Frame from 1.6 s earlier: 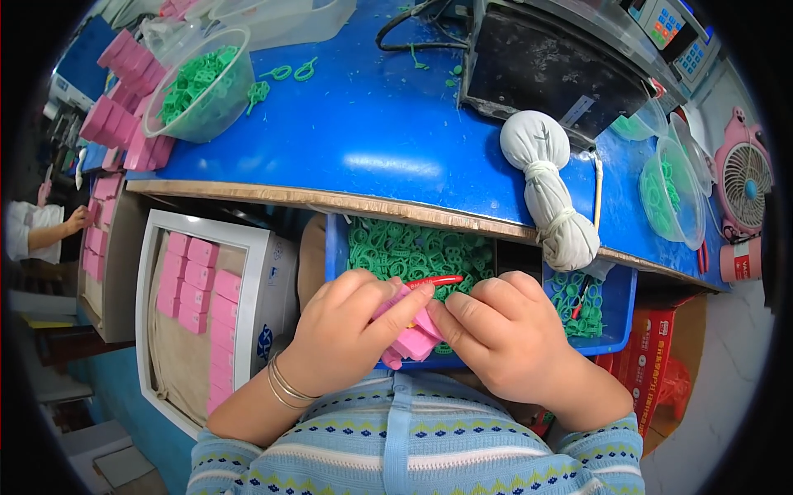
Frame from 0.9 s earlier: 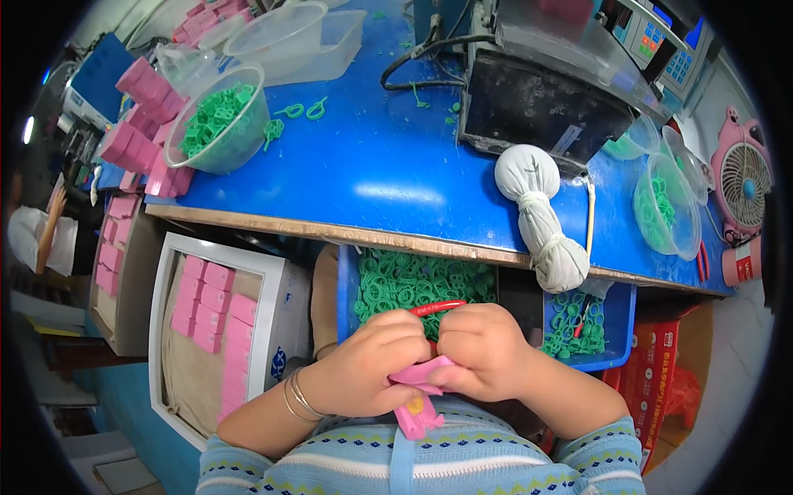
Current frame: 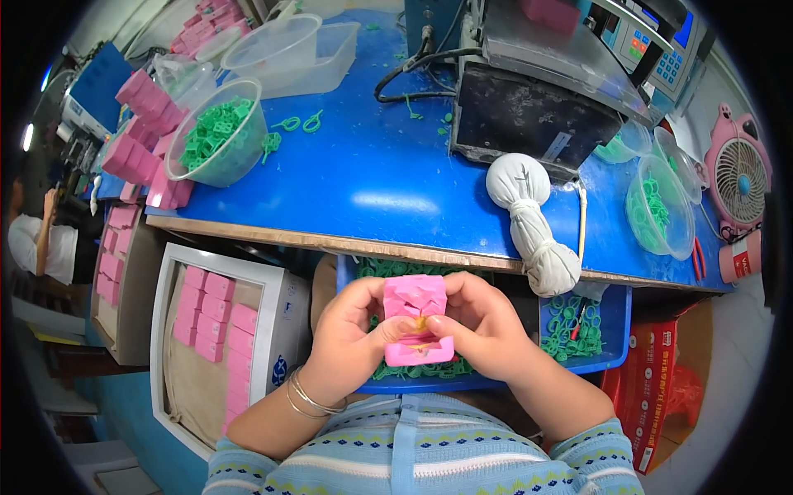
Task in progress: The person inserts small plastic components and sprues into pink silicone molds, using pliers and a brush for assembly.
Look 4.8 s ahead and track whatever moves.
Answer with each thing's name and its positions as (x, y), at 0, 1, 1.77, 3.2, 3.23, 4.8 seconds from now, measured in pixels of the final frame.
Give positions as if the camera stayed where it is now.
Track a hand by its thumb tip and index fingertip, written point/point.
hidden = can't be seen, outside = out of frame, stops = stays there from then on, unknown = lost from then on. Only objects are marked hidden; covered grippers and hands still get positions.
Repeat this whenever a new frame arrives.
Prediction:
pink silicone mold: (416, 321) (409, 321) (441, 352) (321, 186) (321, 186) (553, 17)
pink silicone mold: (549, 12) (549, 12) (549, 12) (352, 170) (350, 170) (348, 180)
clear plastic sheet: (558, 47) (558, 47) (558, 47) (414, 334) (413, 337) (564, 53)
left hand: (411, 321)/(409, 301) (402, 312)/(417, 286) (424, 384)/(458, 320) (374, 227)/(339, 131) (371, 225)/(335, 135) (365, 201)/(326, 148)
right hand: (432, 318)/(425, 301) (424, 364)/(426, 321) (432, 373)/(436, 326) (477, 389)/(425, 344) (476, 392)/(424, 348) (656, 116)/(604, 94)

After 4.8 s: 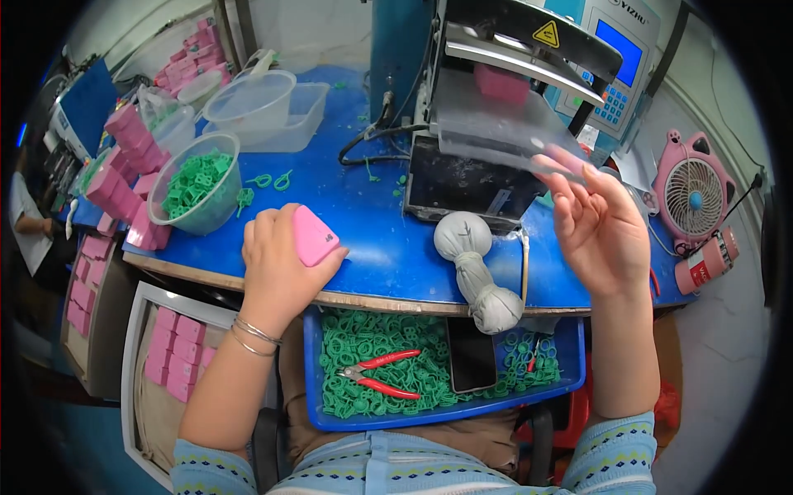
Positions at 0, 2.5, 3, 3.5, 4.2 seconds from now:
pink silicone mold: (313, 235) (176, 408) (174, 407) (155, 378) (161, 382)
left hand: (329, 255)/(295, 205) (195, 415)/(166, 399) (190, 413)/(159, 400) (162, 386)/(145, 377) (222, 356)/(205, 341)

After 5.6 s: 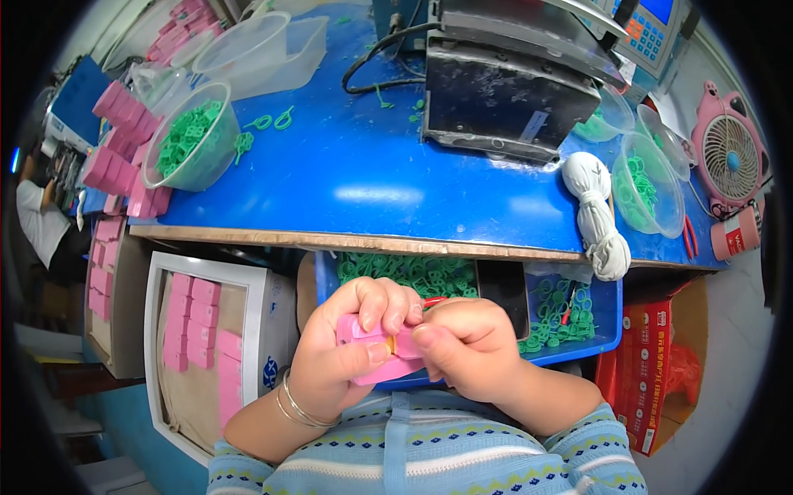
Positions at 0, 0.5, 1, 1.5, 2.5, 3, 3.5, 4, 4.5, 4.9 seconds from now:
pink silicone mold with hole: (378, 349) (345, 338) (353, 335) (375, 331) (433, 319) (429, 316) (422, 325) (429, 329) (357, 323) (380, 337)
pink and yellow mold insert: (406, 343) (503, 227) (488, 218) stops
green ring with sprue: hidden hidden hidden hidden hidden hidden hidden (410, 332) (348, 308) (389, 343)
left hand: (387, 354)/(365, 324) (316, 326)/(306, 305) (328, 325)/(320, 308) (338, 324)/(376, 262) (450, 375)/(425, 267) (442, 378)/(396, 260) (413, 340)/(390, 270) (432, 386)/(412, 270) (289, 250)/(369, 266) (326, 264)/(374, 257)
right hand: (411, 340)/(428, 370) (523, 215)/(509, 246) (488, 225)/(495, 211) (412, 365)/(399, 326) (421, 334)/(448, 318) (445, 311)/(417, 315) (455, 331)/(438, 315) (494, 290)/(453, 298) (409, 380)/(419, 347) (417, 345)/(407, 315)

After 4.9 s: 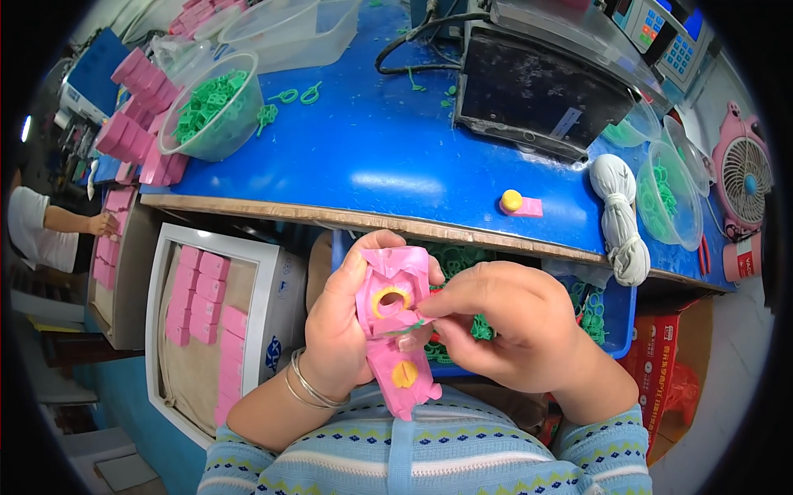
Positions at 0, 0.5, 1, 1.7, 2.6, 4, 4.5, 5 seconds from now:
pink silicone mold with hole: (396, 322) (395, 316) (399, 295) (358, 167) (358, 167) (358, 167) (358, 167) (365, 202)
green ring with sprue: (409, 328) hidden hidden (426, 292) (358, 286) (418, 322) hidden hidden
left hand: (348, 240)/(398, 237) (346, 249)/(399, 251) (367, 329)/(368, 219) (441, 314)/(426, 261) (378, 309)/(360, 259) (410, 334)/(417, 296) (362, 259)/(364, 214) (376, 220)/(352, 174)
right hand: (437, 332)/(431, 299) (420, 344)/(423, 296) (430, 352)/(427, 321) (456, 272)/(438, 280) (436, 331)/(429, 342) (433, 334)/(440, 329) (638, 224)/(642, 220) (539, 225)/(543, 205)

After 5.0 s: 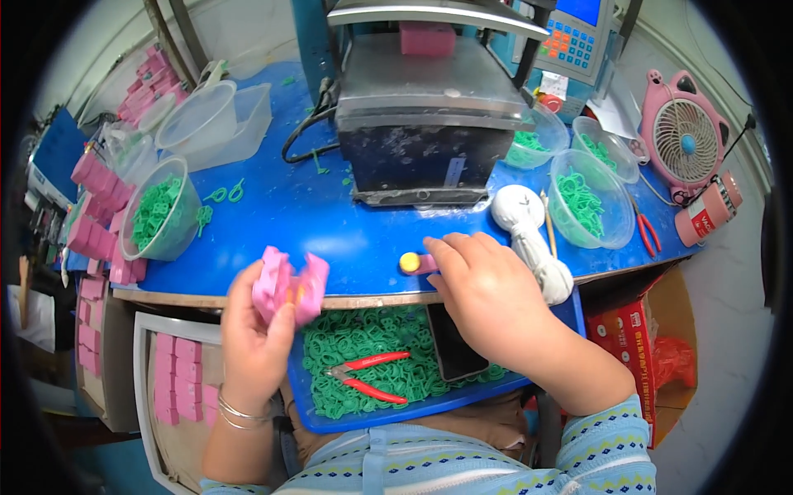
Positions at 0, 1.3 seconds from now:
pink silicone mold with hole: (289, 287) (369, 376)
pink and yellow mold insert: (418, 264) (369, 368)
left hand: (300, 301)/(276, 265) (357, 372)/(365, 341)
right hand: (446, 274)/(447, 254) (412, 387)/(396, 364)

